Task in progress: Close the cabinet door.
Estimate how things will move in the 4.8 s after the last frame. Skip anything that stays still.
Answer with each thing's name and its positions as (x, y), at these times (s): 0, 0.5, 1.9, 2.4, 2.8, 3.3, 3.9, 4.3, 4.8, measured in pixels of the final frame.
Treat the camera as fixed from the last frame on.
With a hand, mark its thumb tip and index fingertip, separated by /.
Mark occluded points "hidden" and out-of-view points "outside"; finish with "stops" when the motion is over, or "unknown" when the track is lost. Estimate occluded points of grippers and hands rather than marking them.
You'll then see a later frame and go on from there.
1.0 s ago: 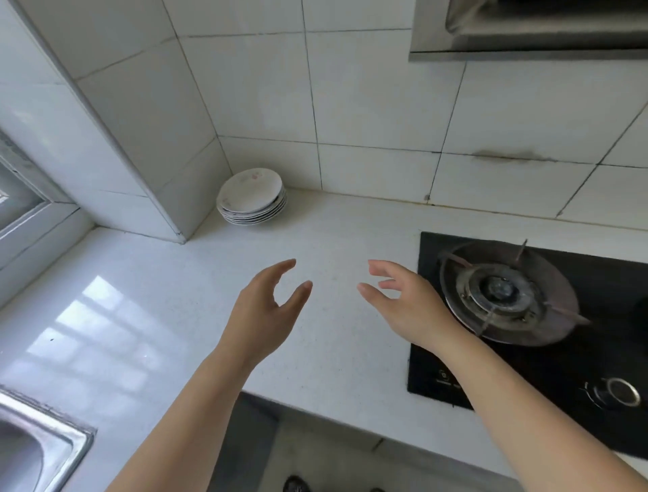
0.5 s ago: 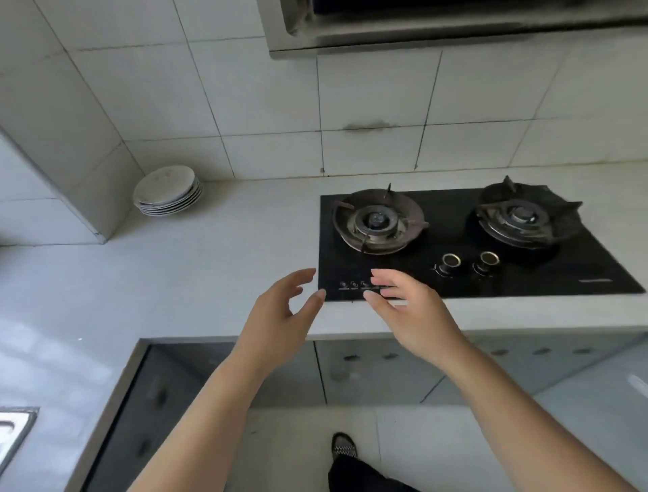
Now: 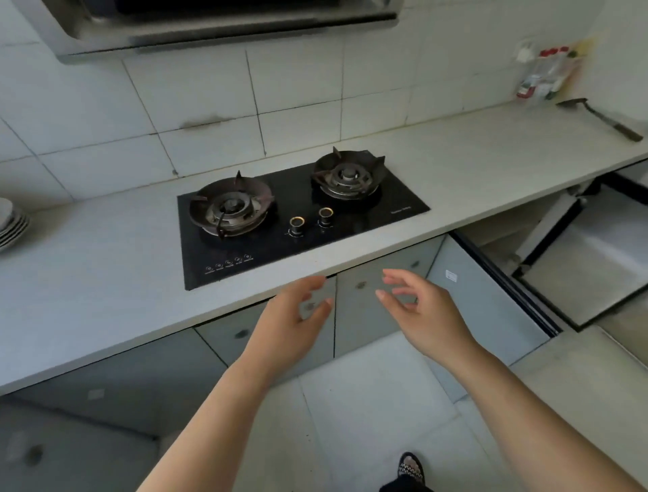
grey cabinet door with black frame: (484, 312) (484, 312) (470, 308) (472, 286) (465, 275) (460, 271) (460, 269) (456, 264) (456, 264)
left hand: (331, 296)/(328, 272) (535, 292)/(528, 274) (540, 282)/(537, 278) (559, 256)/(550, 242) (554, 239)/(540, 220) (542, 231)/(532, 210) (540, 226)/(525, 206) (566, 206)/(551, 191) outside/(636, 166)
right hand: (378, 291)/(379, 269) (568, 296)/(566, 279) (563, 310)/(557, 303) (585, 264)/(581, 261) (573, 236)/(569, 231) (562, 232)/(556, 218) (554, 219)/(544, 202) (592, 195)/(583, 188) outside

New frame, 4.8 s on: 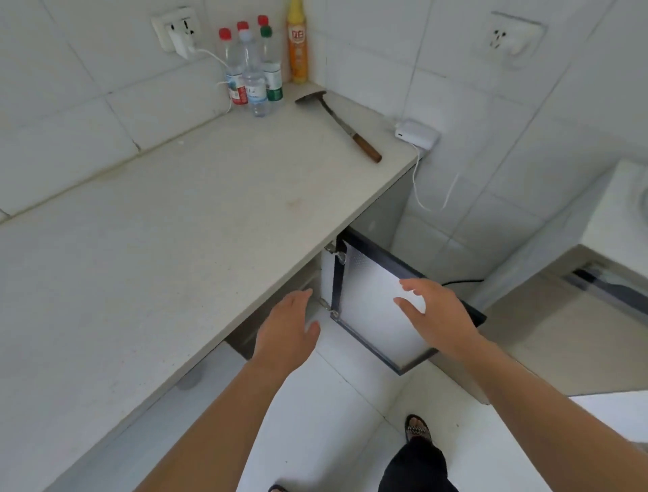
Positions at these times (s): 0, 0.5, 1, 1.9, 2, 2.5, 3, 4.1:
grey cabinet door with black frame: (390, 304) (390, 304) (390, 300) (361, 318) (359, 317) (329, 305) (325, 309) (313, 297)
left hand: (318, 316)/(308, 284) (443, 299)/(424, 279) (440, 314)/(419, 297) (360, 352)/(341, 333) (357, 356)/(337, 338) (322, 352)/(294, 338) (323, 354)/(291, 339) (286, 344)/(252, 320)
right hand: (396, 298)/(398, 281) (489, 290)/(482, 279) (470, 308)/(460, 296) (376, 334)/(360, 308) (371, 339)/(358, 314) (340, 326)/(316, 310) (354, 329)/(323, 307) (326, 326)/(298, 294)

